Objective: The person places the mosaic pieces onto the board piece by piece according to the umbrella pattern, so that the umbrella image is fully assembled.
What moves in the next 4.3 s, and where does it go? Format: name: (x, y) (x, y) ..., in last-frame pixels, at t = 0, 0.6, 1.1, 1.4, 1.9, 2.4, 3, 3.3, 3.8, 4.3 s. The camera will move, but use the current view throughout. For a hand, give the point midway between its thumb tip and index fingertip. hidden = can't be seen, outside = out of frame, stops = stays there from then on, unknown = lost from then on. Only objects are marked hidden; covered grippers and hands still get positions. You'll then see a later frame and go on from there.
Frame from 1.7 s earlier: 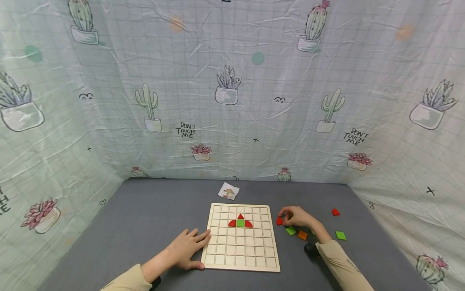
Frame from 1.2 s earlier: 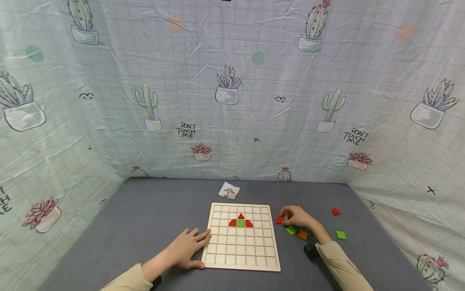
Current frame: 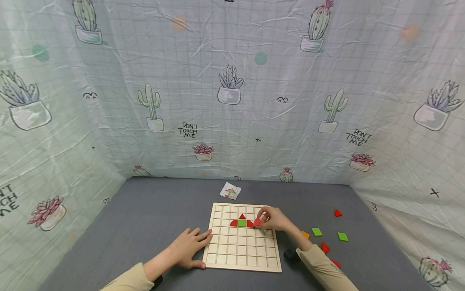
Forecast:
red quarter-circle tile: (257, 223) (244, 225) (234, 228) (228, 229) (225, 230) stops
right hand: (258, 223) (245, 226) (235, 229) (231, 231) (227, 232) (226, 233) (225, 233) (227, 229) (249, 225) (278, 225)

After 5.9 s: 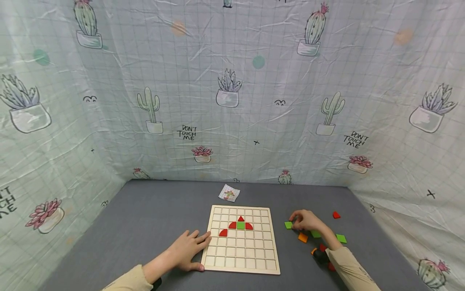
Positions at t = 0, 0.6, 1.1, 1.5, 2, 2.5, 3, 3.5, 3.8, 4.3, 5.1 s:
green square tile: (288, 226) (289, 224) (281, 222) (268, 223) (251, 229) (240, 231) (233, 233) stops
right hand: (290, 226) (291, 227) (283, 224) (269, 225) (252, 232) (241, 233) (237, 234) (235, 235) (234, 234) (234, 234) (246, 230)

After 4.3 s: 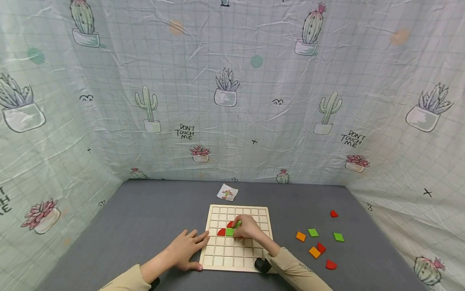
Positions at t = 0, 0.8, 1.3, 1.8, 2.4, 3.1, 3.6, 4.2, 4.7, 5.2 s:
orange square tile: (301, 236) (301, 236) (301, 236) (301, 236) (301, 236) (298, 236) (298, 236) (292, 232) (285, 228) (274, 224)
right hand: (232, 234) (245, 229) (269, 229) (290, 229) (302, 237) (298, 239) (301, 239) (295, 235) (286, 231) (276, 226)

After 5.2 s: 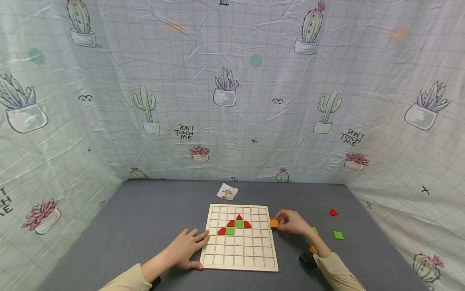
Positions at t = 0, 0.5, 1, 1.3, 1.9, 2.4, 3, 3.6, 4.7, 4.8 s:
orange square tile: (274, 223) (262, 223) (248, 228) (244, 230) (239, 231) stops
right hand: (276, 225) (263, 224) (250, 230) (246, 232) (241, 233) (240, 233) (241, 231) (255, 226) (307, 222) (310, 224)

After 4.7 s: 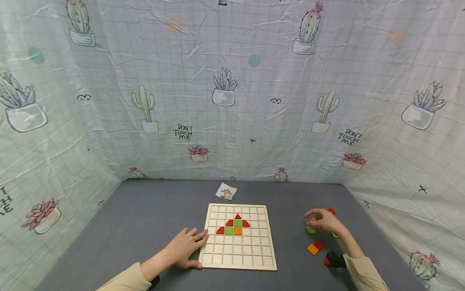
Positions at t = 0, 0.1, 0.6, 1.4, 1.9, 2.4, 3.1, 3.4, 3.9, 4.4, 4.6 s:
green square tile: (310, 230) (310, 230) (310, 230) (309, 228) (308, 227) (305, 224) (289, 223) (279, 224) (265, 227) (255, 229) (252, 229)
right hand: (305, 221) (308, 223) (312, 228) (311, 231) (312, 231) (308, 227) (291, 225) (281, 226) (267, 229) (256, 232) (253, 231)

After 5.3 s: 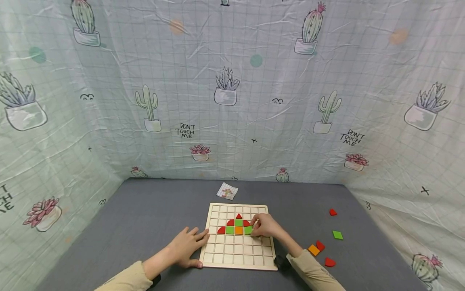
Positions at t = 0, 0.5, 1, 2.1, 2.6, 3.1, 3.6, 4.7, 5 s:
right hand: (249, 232) (249, 232) (249, 230) (279, 231) (308, 240) (321, 248) (317, 244) stops

